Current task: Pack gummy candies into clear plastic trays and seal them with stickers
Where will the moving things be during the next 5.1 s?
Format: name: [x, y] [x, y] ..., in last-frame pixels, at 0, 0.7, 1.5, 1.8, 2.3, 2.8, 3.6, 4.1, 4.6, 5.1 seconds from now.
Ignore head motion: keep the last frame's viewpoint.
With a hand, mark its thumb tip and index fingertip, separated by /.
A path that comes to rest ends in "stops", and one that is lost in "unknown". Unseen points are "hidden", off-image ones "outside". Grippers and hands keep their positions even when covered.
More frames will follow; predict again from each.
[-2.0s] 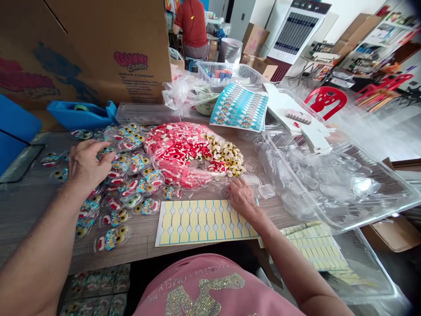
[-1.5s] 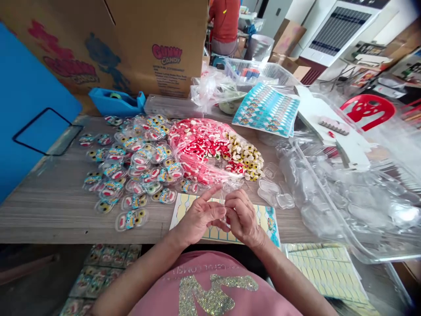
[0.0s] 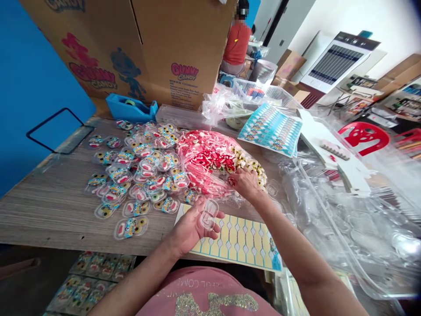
clear plastic tray: [209, 215] [217, 217] [206, 210] [207, 211] [201, 206] [207, 217] [200, 215] [206, 226] [211, 225] [226, 229]
red and white teeth gummy: [232, 180] [218, 205] [207, 201] [208, 202] [201, 198] [207, 205] [202, 206] [209, 216] [213, 214] hidden
green eyeball gummy: hidden hidden hidden hidden [220, 173] [212, 215] [198, 220] [203, 231] [207, 230] [222, 233]
green eyeball gummy: hidden hidden hidden hidden hidden [219, 253] [218, 254] [209, 229] [217, 229] [232, 235]
left hand: [206, 201]/[212, 196] [218, 198]/[222, 198] [206, 197]/[207, 195] [207, 197]/[208, 195] [198, 193]/[203, 191] [203, 201]/[208, 198] [197, 202]/[203, 197] [211, 211]/[211, 205] [213, 212]/[213, 203] [234, 218]/[231, 211]
right hand: [232, 179]/[233, 182] [221, 207]/[217, 207] [228, 171]/[227, 173] [223, 170]/[221, 170] [220, 174]/[218, 177] [213, 214]/[213, 215] [220, 250]/[218, 254] [214, 233]/[205, 225] [226, 229]/[218, 227] [282, 203]/[274, 199]

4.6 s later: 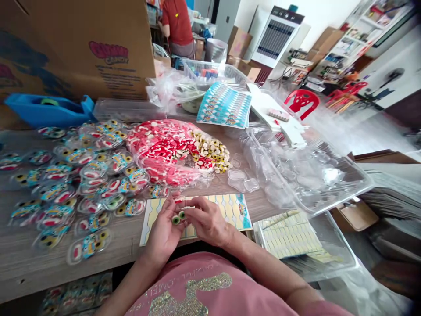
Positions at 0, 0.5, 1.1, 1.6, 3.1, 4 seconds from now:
clear plastic tray: [178, 213] [193, 211] [188, 212] [184, 200] [198, 215] [207, 221]
green eyeball gummy: [176, 219] [189, 217] [184, 217] [183, 204] [193, 217] [201, 221]
green eyeball gummy: [182, 215] [197, 215] [191, 214] [186, 201] hidden hidden
clear plastic lid: [236, 176] [236, 176] [232, 180] [185, 193] [198, 213] [210, 221]
left hand: [178, 200]/[177, 192] [197, 199]/[196, 194] [193, 200]/[190, 195] [176, 186]/[179, 180] [202, 218]/[203, 216] [216, 226]/[211, 219]
right hand: [193, 211]/[186, 213] [243, 173]/[237, 172] [235, 185]/[228, 179] [189, 196]/[189, 186] [207, 209]/[206, 202] [214, 224]/[209, 216]

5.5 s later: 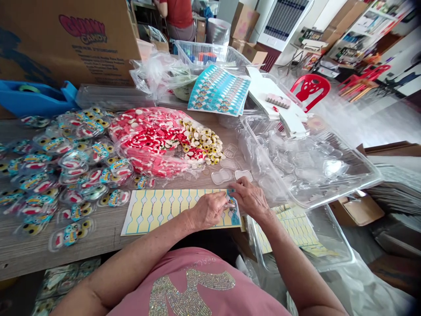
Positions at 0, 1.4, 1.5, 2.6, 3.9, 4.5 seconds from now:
right hand: [233, 193]/[230, 189] [231, 191]/[225, 192] [231, 192]/[226, 195] [238, 196]/[229, 192] [235, 192]/[234, 198] [230, 191]/[226, 189]

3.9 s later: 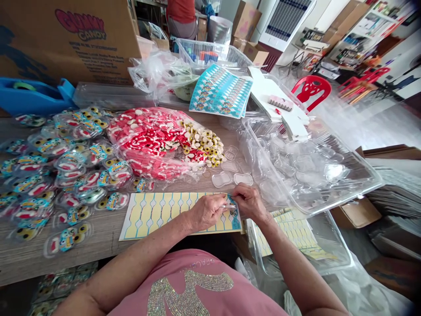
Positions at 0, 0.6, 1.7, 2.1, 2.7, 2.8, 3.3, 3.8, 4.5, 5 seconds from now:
clear plastic tray: [227, 207] [227, 206] [226, 205] [233, 218] [235, 215] [232, 211] [225, 198] [196, 197] [183, 196] [185, 198]
clear plastic lid: [227, 206] [227, 205] [226, 204] [233, 217] [235, 214] [232, 210] [225, 197] [196, 196] [183, 195] [185, 197]
blue printed sticker strip: [234, 213] [235, 215] [235, 218] [243, 230] [240, 227] [240, 225] [292, 291] [190, 223] [177, 217] [173, 220]
left hand: [223, 207]/[227, 211] [222, 207]/[227, 213] [225, 208]/[227, 212] [239, 223]/[241, 226] [240, 222]/[240, 221] [237, 215]/[237, 213] [231, 205]/[229, 203] [194, 214]/[205, 204] [182, 213]/[192, 201] [186, 207]/[191, 201]
right hand: [236, 196]/[235, 201] [230, 194]/[227, 192] [241, 210]/[234, 212] [243, 209]/[237, 210] [245, 215]/[237, 213] [244, 213]/[237, 214] [291, 244]/[290, 252] [204, 201]/[200, 204] [190, 195]/[189, 202] [188, 196]/[184, 203]

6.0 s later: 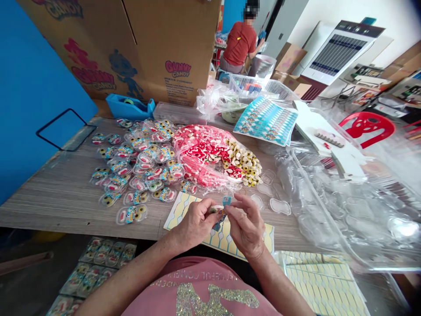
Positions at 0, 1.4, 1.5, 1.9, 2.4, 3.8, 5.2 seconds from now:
clear plastic tray: [218, 212] [206, 200] [207, 197] [204, 195] [204, 199] hidden hidden
green eyeball gummy: [212, 211] [204, 206] [205, 202] hidden hidden hidden hidden
clear plastic lid: [218, 210] [207, 198] [207, 196] [204, 193] [205, 197] hidden hidden
blue printed sticker strip: [222, 213] [212, 201] [212, 196] [205, 198] [205, 204] hidden hidden
pile of sealed gummy packs: [137, 165] [137, 165] [137, 165] [137, 165] [137, 165] [136, 159] [136, 154]
left hand: [223, 213]/[220, 218] [208, 197]/[202, 196] [206, 194]/[200, 193] [205, 200]/[201, 194] [205, 204]/[207, 199] [153, 200]/[150, 183] [132, 177]/[130, 161]
right hand: [231, 212]/[224, 210] [232, 199]/[232, 197] [227, 205]/[225, 205] [213, 201]/[210, 200] [214, 205]/[207, 201] [254, 201]/[248, 199] [256, 207]/[251, 202]

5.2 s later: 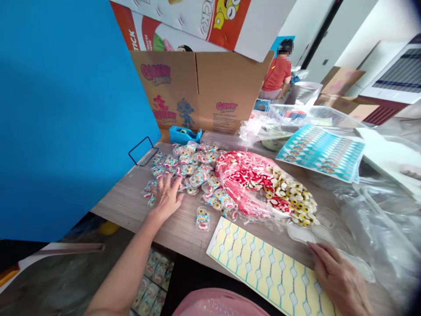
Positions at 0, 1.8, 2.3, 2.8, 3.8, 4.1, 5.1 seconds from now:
clear plastic tray: hidden [327, 217] [329, 216] [276, 229] [248, 216] [250, 227] [252, 225]
red and white teeth gummy: hidden hidden hidden hidden [264, 192] [248, 211] [255, 216]
right hand: [315, 254]/[307, 246] [320, 216]/[311, 215] [337, 217]/[329, 215] [276, 230]/[272, 234] [267, 194]/[261, 196] [250, 217]/[244, 208] [293, 196]/[295, 191]

